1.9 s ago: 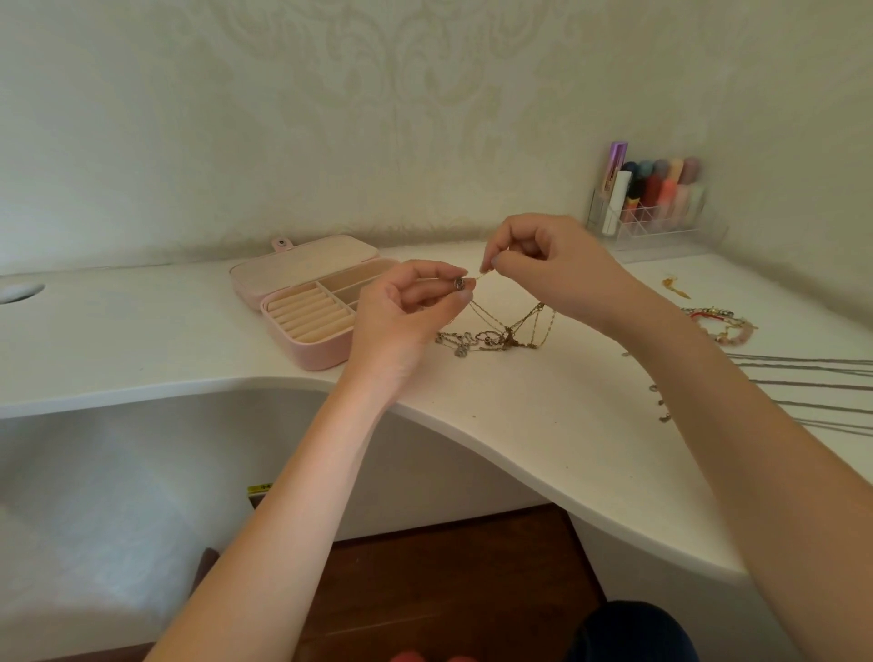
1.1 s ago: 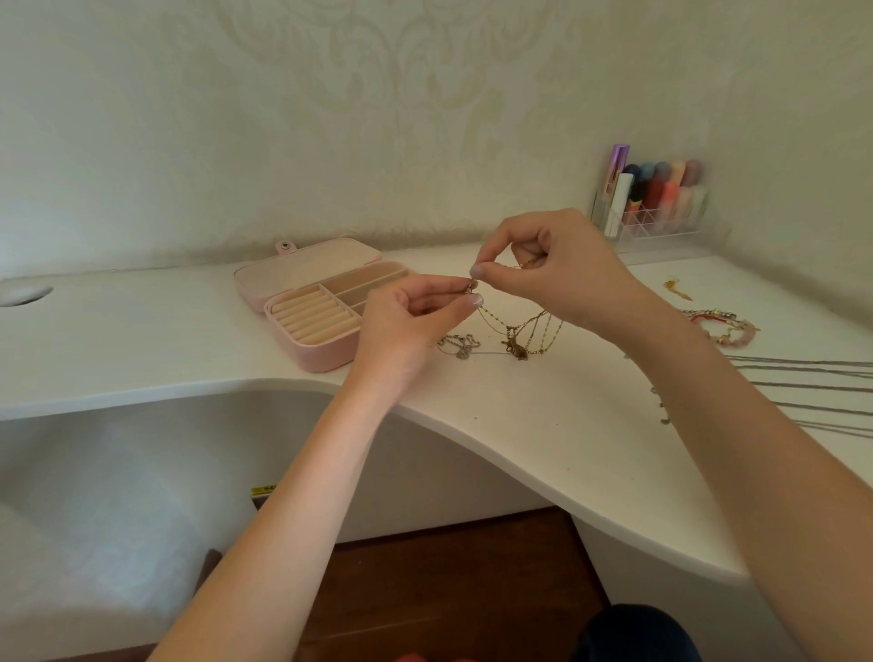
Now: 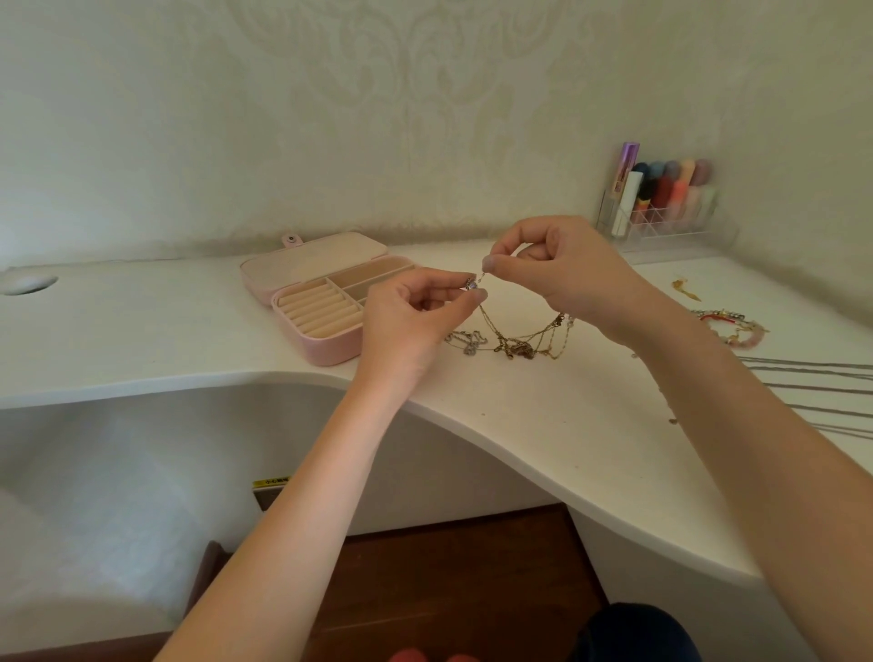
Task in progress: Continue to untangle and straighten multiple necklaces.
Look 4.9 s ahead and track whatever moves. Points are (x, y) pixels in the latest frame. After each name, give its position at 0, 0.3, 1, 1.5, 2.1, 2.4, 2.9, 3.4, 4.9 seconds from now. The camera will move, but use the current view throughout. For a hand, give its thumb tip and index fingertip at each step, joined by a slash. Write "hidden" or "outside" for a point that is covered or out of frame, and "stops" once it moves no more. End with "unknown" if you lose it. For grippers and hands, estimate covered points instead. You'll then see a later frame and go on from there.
left hand: (481, 291)/(472, 278) (476, 284)/(464, 278) (450, 276)/(476, 269) (471, 284)/(492, 293) (489, 293)/(497, 273) (471, 280)/(481, 265) (465, 280)/(476, 260) (471, 278)/(479, 266) (454, 282)/(472, 260)
right hand: (483, 256)/(491, 268) (485, 259)/(497, 271) (523, 239)/(525, 251) (534, 226)/(535, 236) (515, 232)/(516, 238) (515, 243)/(518, 239) (483, 261)/(474, 280) (476, 239)/(477, 252) (482, 266)/(481, 268)

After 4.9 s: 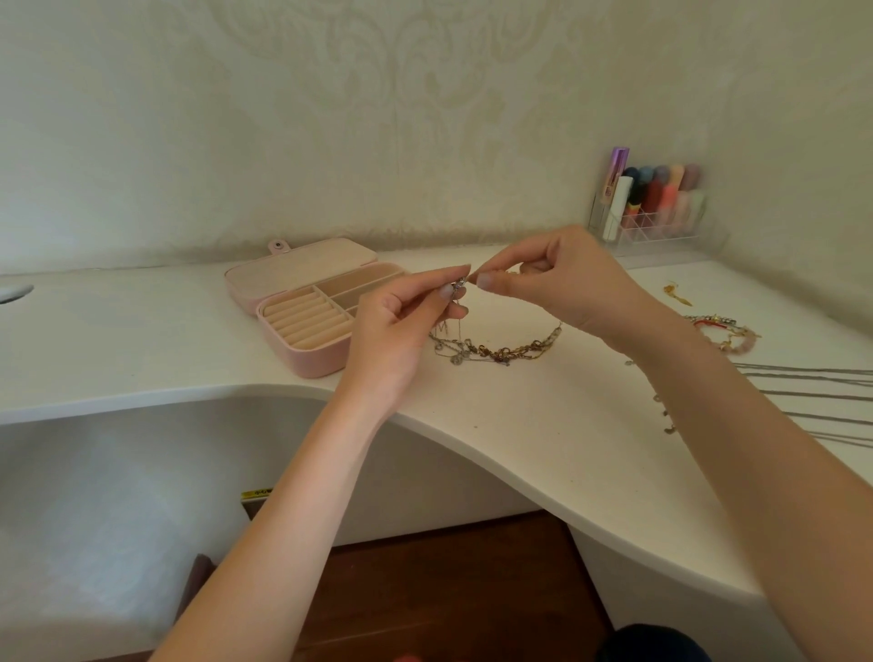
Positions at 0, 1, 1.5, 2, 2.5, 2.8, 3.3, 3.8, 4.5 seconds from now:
left hand: (445, 291)/(463, 268) (466, 290)/(467, 272) (483, 307)/(445, 279) (476, 299)/(451, 285) (468, 296)/(451, 284) (466, 291)/(454, 280) (461, 292)/(454, 285) (470, 292)/(455, 296) (457, 288)/(452, 290)
right hand: (473, 274)/(471, 276) (474, 287)/(490, 288) (463, 286)/(479, 289) (465, 283)/(471, 288) (454, 281)/(457, 285) (450, 279)/(450, 283) (463, 275)/(468, 285) (459, 288)/(458, 296) (453, 282)/(452, 295)

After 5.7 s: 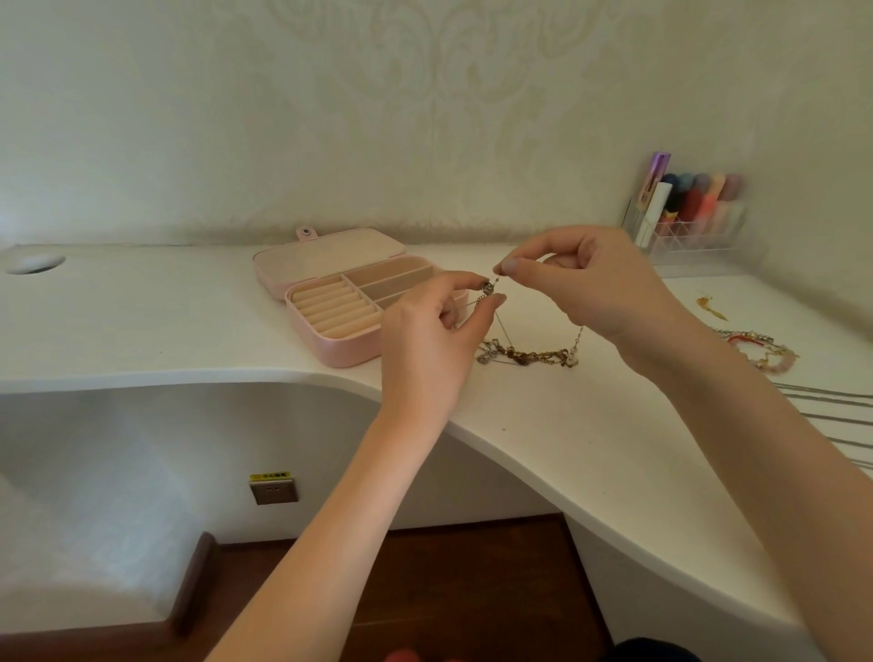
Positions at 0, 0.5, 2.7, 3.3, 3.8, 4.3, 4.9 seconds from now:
tangled bunch of necklaces: (524, 356) (522, 355) hidden hidden hidden hidden (565, 405)

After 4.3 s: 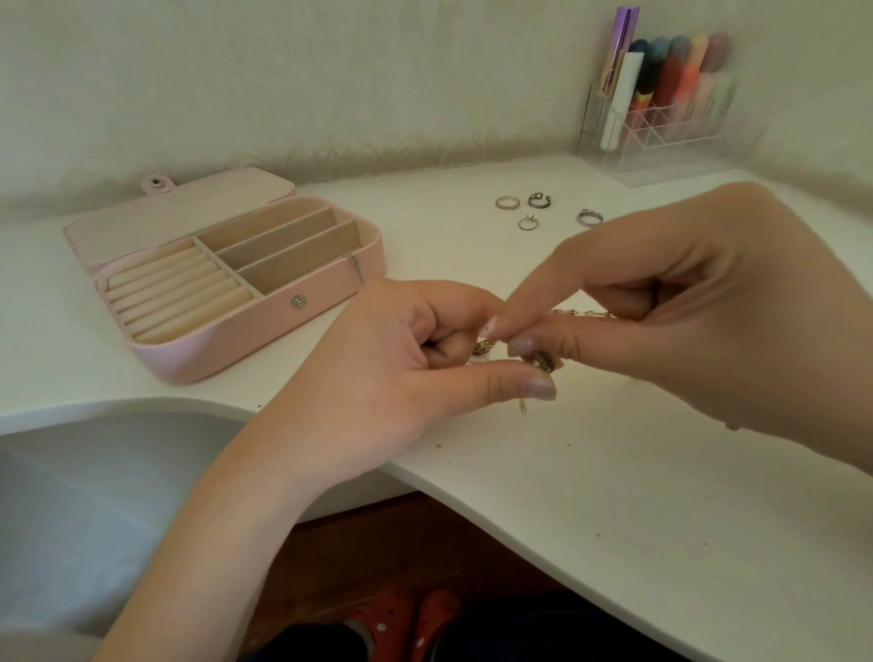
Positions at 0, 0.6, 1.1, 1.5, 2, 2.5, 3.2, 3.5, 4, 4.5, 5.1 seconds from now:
tangled bunch of necklaces: hidden (527, 400) (534, 369) (535, 368) (528, 369) (477, 333) (486, 335) (437, 321) (525, 346) (505, 337) (496, 334)
gold beaded chain necklace: hidden hidden hidden hidden hidden (624, 353) (690, 324) (665, 339) (588, 232) (605, 153) outside

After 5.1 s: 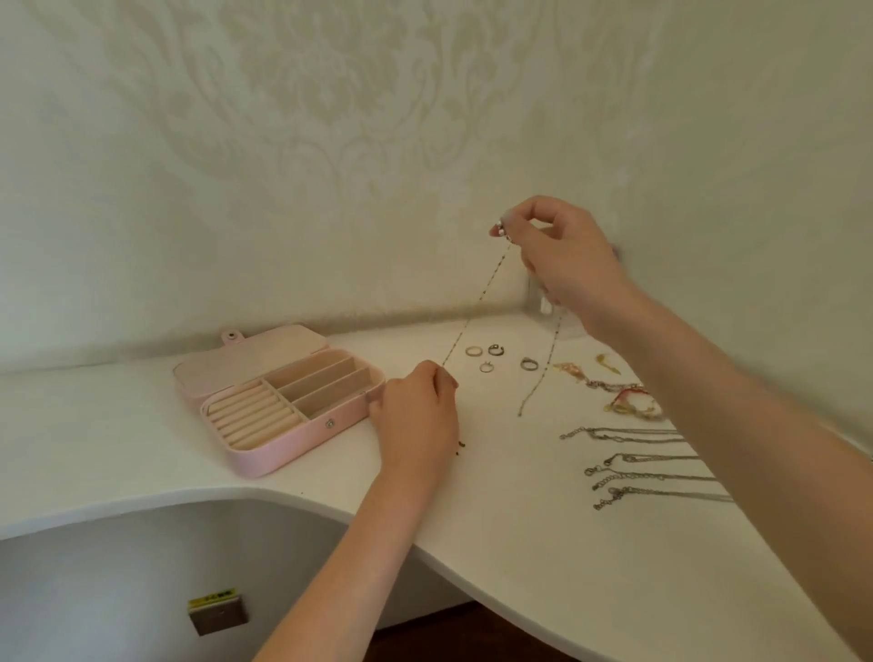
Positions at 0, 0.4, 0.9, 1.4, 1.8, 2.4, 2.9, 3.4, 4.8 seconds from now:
tangled bunch of necklaces: (457, 445) (453, 379) (459, 382) (452, 380) (469, 401) (483, 428) (478, 435) stops
gold beaded chain necklace: (502, 252) (514, 216) (525, 193) (541, 164) (506, 172) (452, 202) (497, 196) (510, 266) (819, 527)
left hand: (432, 373)/(456, 384) (447, 373)/(440, 384) (455, 380)/(442, 385) (419, 402)/(429, 387) (442, 399)/(445, 367) (514, 351)/(522, 348) (448, 389)/(448, 381) (532, 316)/(545, 297) (742, 529)/(742, 539)
right hand: (506, 213)/(494, 234) (514, 168)/(504, 193) (546, 139)/(525, 166) (560, 111)/(542, 134) (528, 129)/(514, 155) (463, 148)/(448, 177) (507, 124)/(493, 158) (517, 209)/(503, 219) outside

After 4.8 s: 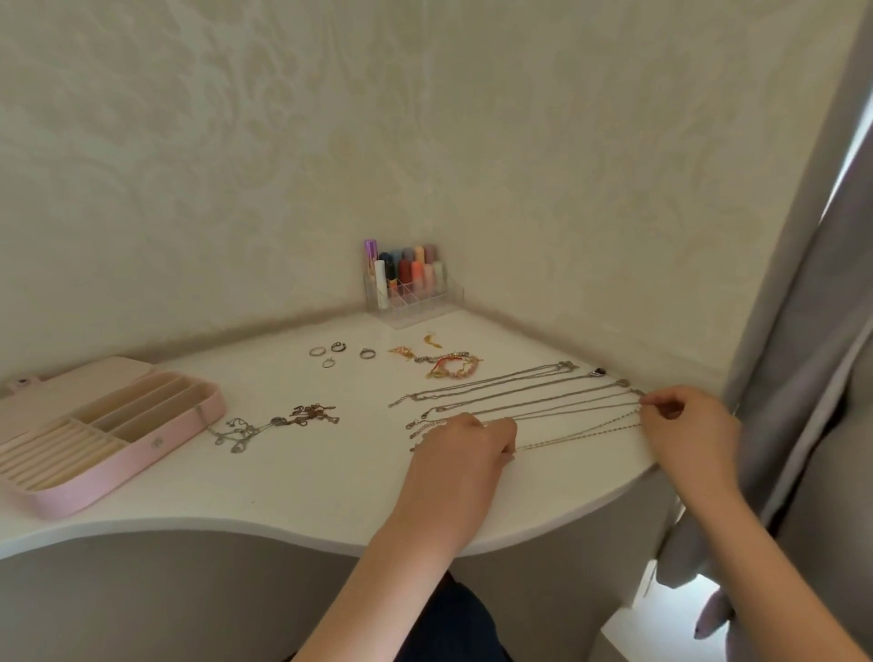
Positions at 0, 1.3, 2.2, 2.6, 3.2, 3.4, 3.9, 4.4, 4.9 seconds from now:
tangled bunch of necklaces: (284, 420) (288, 418) (258, 424) (273, 436) (278, 431) (278, 434) (299, 429) (303, 422) (265, 422)
very fine chain necklace: hidden hidden hidden (251, 385) (244, 396) (244, 398) (254, 376) (292, 321) (316, 301)
left hand: (502, 436)/(505, 443) (270, 428)/(283, 401) (240, 385)/(233, 392) (221, 379)/(220, 388) (242, 387)/(229, 391) (249, 389)/(240, 393) (300, 392)/(262, 363) (294, 367)/(308, 384) (207, 342)/(239, 368)
right hand: (653, 404)/(641, 396) (302, 412)/(293, 389) (232, 382)/(243, 390) (252, 371)/(257, 383) (236, 382)/(237, 397) (235, 388)/(235, 405) (242, 360)/(258, 385) (283, 252)/(295, 287) (313, 237)/(322, 270)

